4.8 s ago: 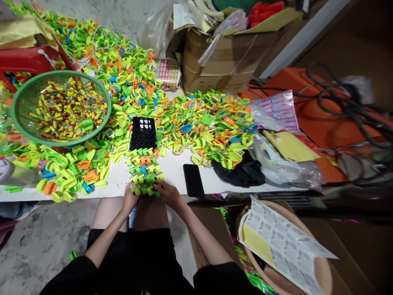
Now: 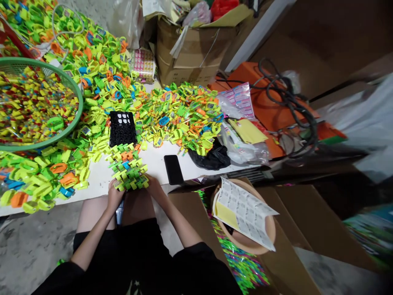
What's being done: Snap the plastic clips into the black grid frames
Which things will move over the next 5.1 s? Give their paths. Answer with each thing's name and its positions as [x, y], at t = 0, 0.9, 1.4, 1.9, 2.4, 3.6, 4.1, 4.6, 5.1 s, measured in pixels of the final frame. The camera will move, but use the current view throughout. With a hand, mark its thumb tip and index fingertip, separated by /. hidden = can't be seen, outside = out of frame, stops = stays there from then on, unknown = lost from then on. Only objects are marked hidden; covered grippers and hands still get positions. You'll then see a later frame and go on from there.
black grid frame filled with clips: [128, 167] [129, 169] [130, 169] [129, 169] [130, 169] [135, 171] [135, 169] [130, 167] [127, 166]
left hand: [124, 187]/[123, 182] [124, 187]/[125, 185] [125, 188]/[126, 186] [126, 188]/[127, 187] [126, 188]/[127, 188] [128, 189]/[131, 189] [128, 190]/[130, 188] [126, 187]/[127, 184] [126, 184]/[125, 181]
right hand: [142, 181]/[137, 180] [146, 183]/[143, 182] [144, 184]/[138, 178] [146, 184]/[139, 182] [146, 185]/[141, 183] [143, 185]/[139, 181] [147, 185]/[145, 186] [145, 182]/[142, 183] [143, 181]/[137, 181]

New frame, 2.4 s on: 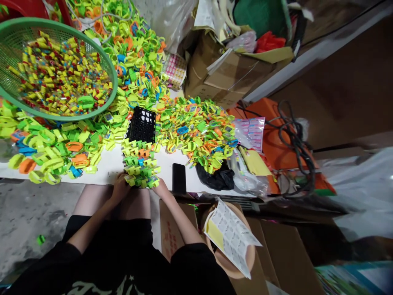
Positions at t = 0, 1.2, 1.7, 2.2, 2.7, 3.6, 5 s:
right hand: [152, 183]/[146, 181] [149, 182]/[145, 178] [152, 184]/[149, 184] [151, 181]/[147, 180] [151, 179]/[145, 178] [145, 179]/[144, 179] [147, 181]/[143, 179]

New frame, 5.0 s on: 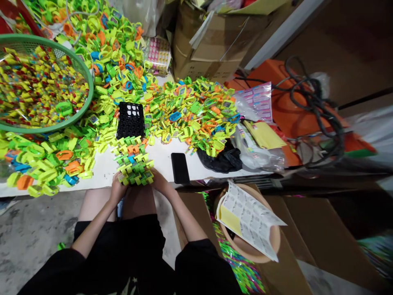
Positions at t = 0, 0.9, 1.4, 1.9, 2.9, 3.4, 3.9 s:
black grid frame filled with clips: [133, 162] [134, 157] [134, 156] [134, 155] [134, 161] [137, 161] [142, 161]
yellow plastic clip: hidden hidden hidden hidden [184, 159] [167, 196] hidden
left hand: [129, 180]/[129, 176] [142, 168]/[141, 162] [147, 168]/[141, 162] [148, 166]/[141, 160] [127, 189]/[127, 183] [130, 188]/[130, 183] [137, 189]/[139, 185]
right hand: [144, 178]/[140, 177] [144, 174]/[144, 172] [146, 169]/[143, 169] [154, 161]/[151, 159] [171, 158]/[175, 160] [150, 187]/[146, 186] unknown

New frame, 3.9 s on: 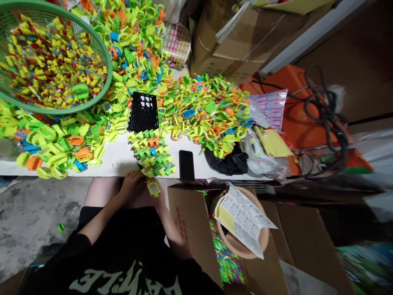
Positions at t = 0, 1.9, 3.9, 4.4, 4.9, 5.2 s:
green and yellow plastic clip: hidden [201, 156] [178, 143] stops

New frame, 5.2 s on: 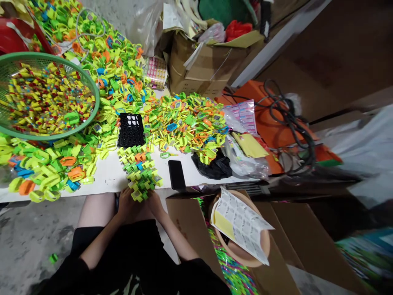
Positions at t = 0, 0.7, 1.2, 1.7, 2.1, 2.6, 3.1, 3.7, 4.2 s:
yellow plastic clip: [136, 196] [123, 198] [122, 197] [121, 200] [123, 195] hidden hidden hidden hidden
left hand: [138, 196]/[140, 190] [124, 199]/[125, 196] [125, 199]/[124, 195] [124, 199]/[125, 197] [126, 198]/[126, 195] [139, 188]/[137, 185] [141, 187]/[137, 184] [138, 188]/[137, 184] [134, 190]/[135, 186]
right hand: [144, 195]/[138, 192] [147, 192]/[140, 187] [146, 192]/[139, 187] [146, 191]/[140, 191] [147, 190]/[142, 191] [152, 180]/[150, 179] [153, 178]/[152, 180] [154, 178]/[149, 178] [170, 158]/[167, 156]

